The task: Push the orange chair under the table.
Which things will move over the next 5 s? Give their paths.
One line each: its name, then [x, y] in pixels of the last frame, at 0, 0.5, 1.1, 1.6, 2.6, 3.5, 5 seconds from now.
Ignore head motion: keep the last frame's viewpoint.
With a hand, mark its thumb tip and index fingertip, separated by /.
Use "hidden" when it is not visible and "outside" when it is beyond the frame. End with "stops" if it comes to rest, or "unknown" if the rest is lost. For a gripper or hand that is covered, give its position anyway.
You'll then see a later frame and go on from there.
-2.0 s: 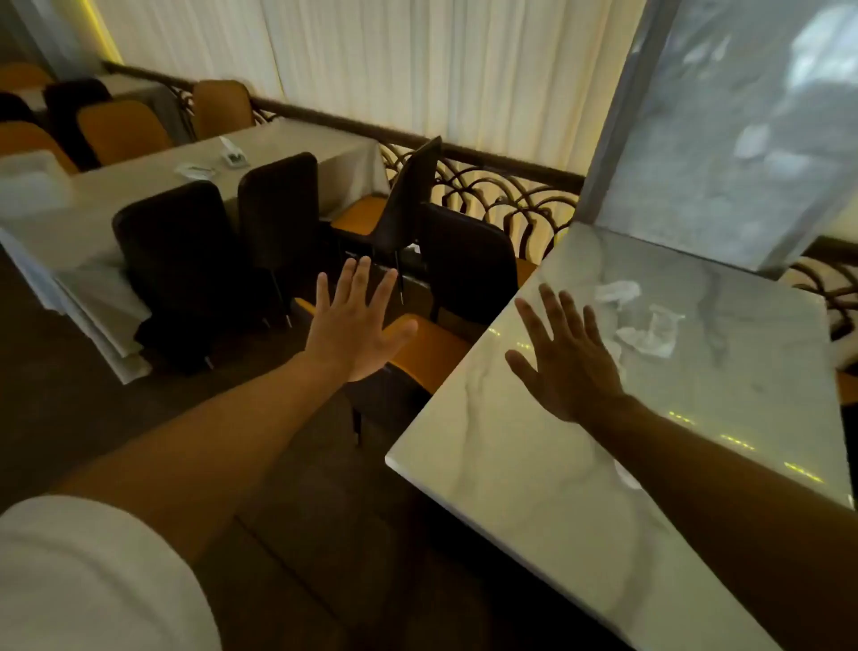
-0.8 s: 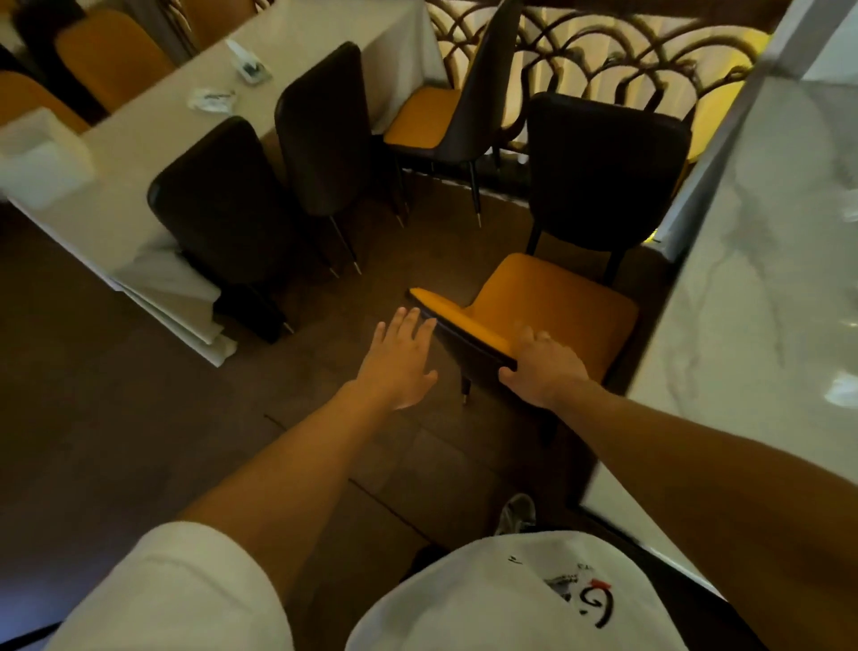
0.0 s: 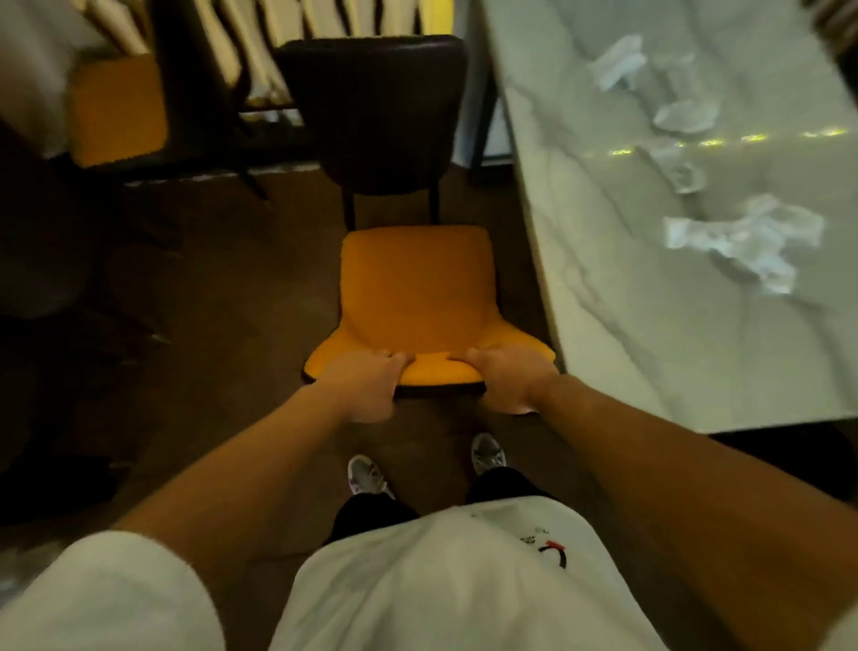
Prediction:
orange chair with dark back: [422, 315] [430, 318] [446, 341] [434, 342] [405, 342] [377, 357] [378, 335]
left hand: [397, 398]/[412, 357] [390, 411]/[404, 371] [361, 431]/[387, 390] [315, 419]/[356, 388] [244, 384]/[276, 372] [166, 345]/[208, 353] [195, 274]/[244, 279]
right hand: [477, 395]/[454, 355] [460, 416]/[457, 391] [417, 453]/[436, 431] [364, 450]/[390, 424] [284, 423]/[314, 407] [188, 400]/[221, 402] [191, 312]/[236, 311]

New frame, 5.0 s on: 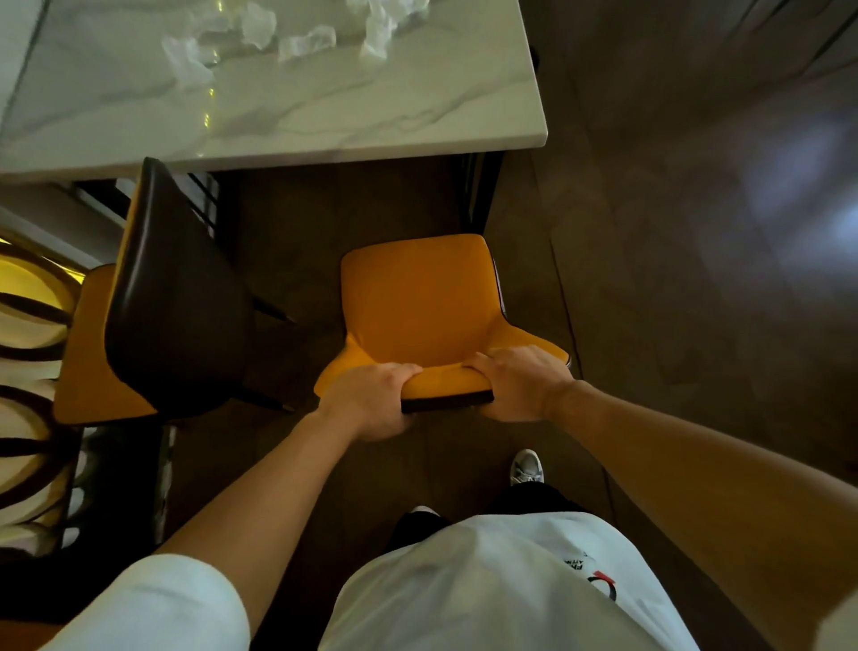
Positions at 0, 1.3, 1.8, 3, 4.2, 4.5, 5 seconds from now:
orange chair with dark back: [429, 325] [419, 255] [416, 232] [413, 200] [411, 176] [410, 178] [378, 185]
left hand: [423, 408]/[427, 359] [408, 289]/[412, 249] [404, 259]/[409, 225] [391, 192]/[398, 167] [381, 147]/[387, 130] [379, 147]/[386, 131] [339, 147]/[313, 111]
right hand: [467, 403]/[461, 367] [448, 291]/[441, 256] [440, 259]/[438, 235] [424, 175]/[429, 172] [420, 140]/[427, 126] [422, 141]/[428, 125] [396, 123]/[379, 83]

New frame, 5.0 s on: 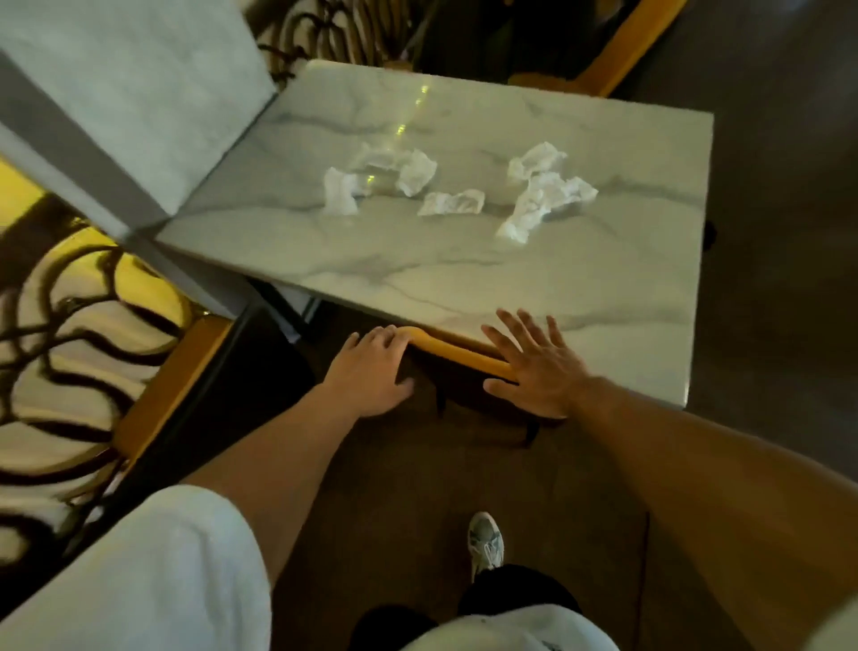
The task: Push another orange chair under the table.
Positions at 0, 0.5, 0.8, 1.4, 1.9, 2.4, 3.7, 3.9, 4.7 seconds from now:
orange chair with dark back: [214, 403] [214, 403] [214, 403] [196, 398] [198, 399] [223, 406] [220, 427] [200, 442] [204, 448]
left hand: [414, 378]/[406, 326] [230, 469]/[153, 423] [194, 477]/[104, 437] [182, 451]/[174, 410] [191, 457]/[181, 418] [176, 498]/[181, 454] [89, 545]/[128, 516] [43, 560]/[90, 522] [30, 561]/[73, 516]
right hand: [484, 379]/[486, 321] [283, 406]/[258, 354] [206, 415]/[146, 366] [229, 389]/[218, 386] [232, 397]/[222, 392] [231, 457]/[226, 449] [122, 548]/[123, 543] [74, 570]/[85, 557] [65, 581]/[102, 533]

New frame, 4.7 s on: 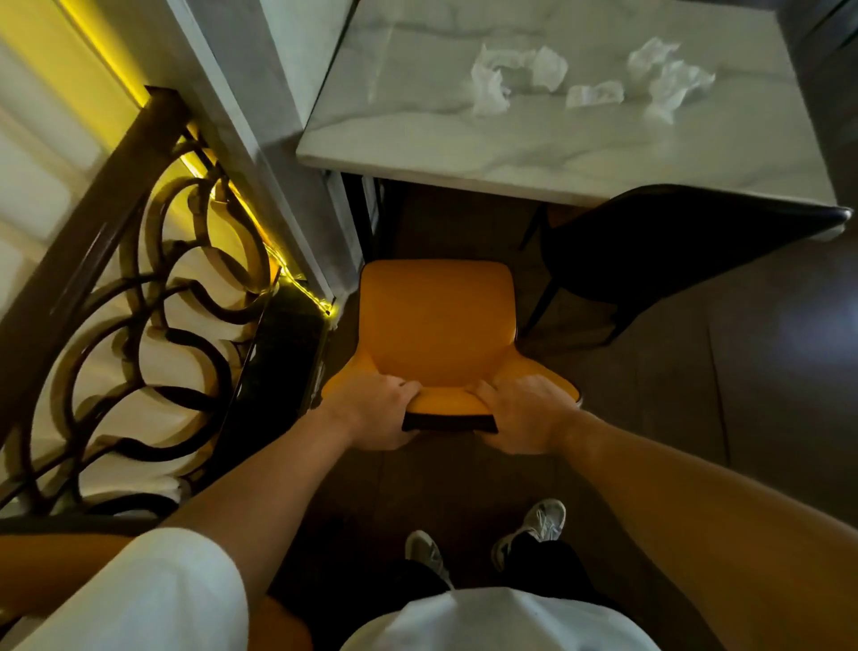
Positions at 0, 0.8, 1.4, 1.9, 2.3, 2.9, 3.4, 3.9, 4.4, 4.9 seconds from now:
orange chair with dark back: [440, 342] [441, 298] [440, 275] [438, 261] [437, 248] [430, 235] [421, 220] [428, 215] [422, 217] [405, 210]
left hand: [425, 420]/[423, 386] [420, 344]/[421, 321] [415, 308]/[418, 288] [412, 280]/[415, 262] [410, 256]/[414, 240] [405, 220]/[418, 184] [401, 185]/[414, 146] [402, 169]/[415, 133] [402, 172]/[412, 141] [414, 181]/[403, 125]
right hand: [471, 427]/[468, 389] [458, 349]/[458, 316] [450, 314]/[452, 284] [448, 283]/[449, 258] [444, 259]/[448, 236] [438, 225]/[436, 175] [433, 187]/[434, 143] [435, 171]/[435, 139] stops

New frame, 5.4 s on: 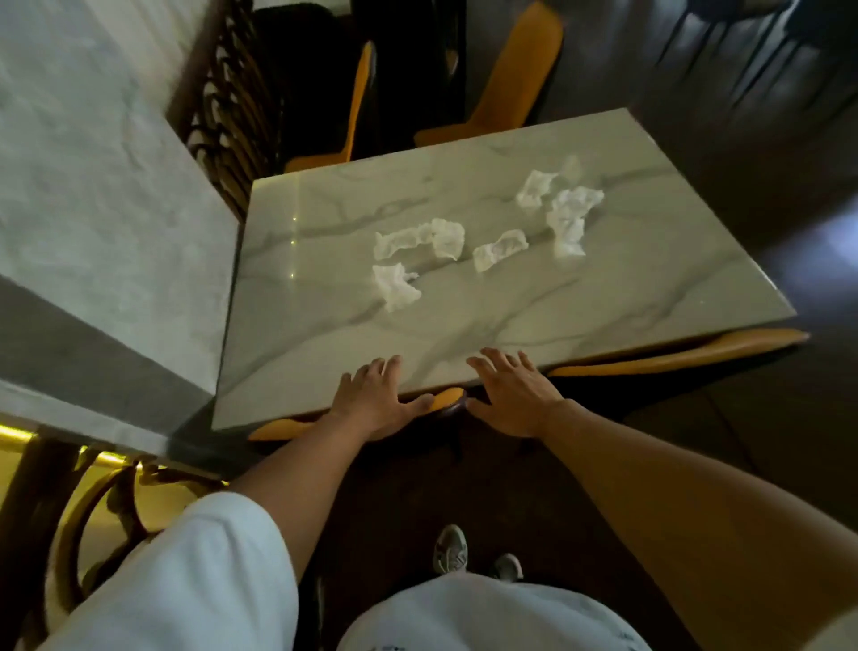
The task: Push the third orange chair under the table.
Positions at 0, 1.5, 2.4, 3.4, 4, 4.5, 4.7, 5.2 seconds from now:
left hand: [439, 394]/[402, 352] [820, 509]/[794, 446] outside [841, 178]/[791, 169] [808, 104]/[766, 106] [746, 42]/[710, 49] [714, 34]/[680, 41] outside
right hand: [471, 397]/[476, 352] outside outside outside [837, 95]/[829, 95] [764, 31]/[755, 30] [728, 24]/[717, 23] outside

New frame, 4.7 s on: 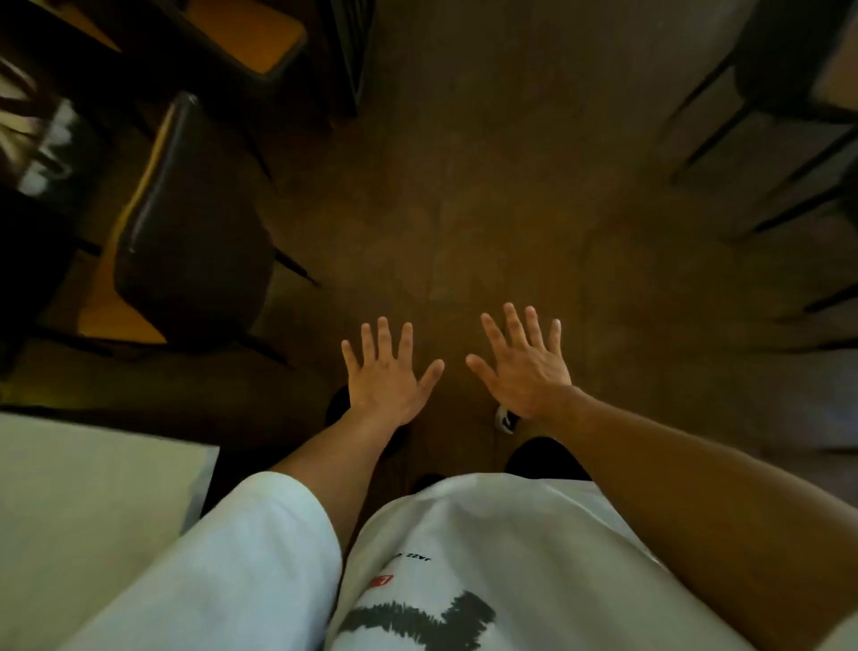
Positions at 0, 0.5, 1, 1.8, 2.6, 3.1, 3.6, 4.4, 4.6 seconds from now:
orange chair with dark back: [181, 242] [181, 242] [181, 242] [181, 242] [158, 230] [184, 244] [206, 242] [220, 191] [215, 198]
left hand: [440, 359]/[403, 321] [441, 193]/[386, 185] [387, 146]/[337, 148] [192, 191]/[106, 154] [170, 210]/[165, 209] [215, 208]/[213, 212] [255, 172]/[243, 169] [265, 85]/[243, 105] [258, 91]/[227, 111]
right hand: [471, 355]/[488, 312] [499, 178]/[493, 150] [450, 129]/[436, 106] [209, 129]/[141, 100] [199, 163]/[182, 165] [235, 157]/[210, 171] [246, 130]/[231, 149] [225, 48]/[189, 73] [215, 58]/[195, 83]

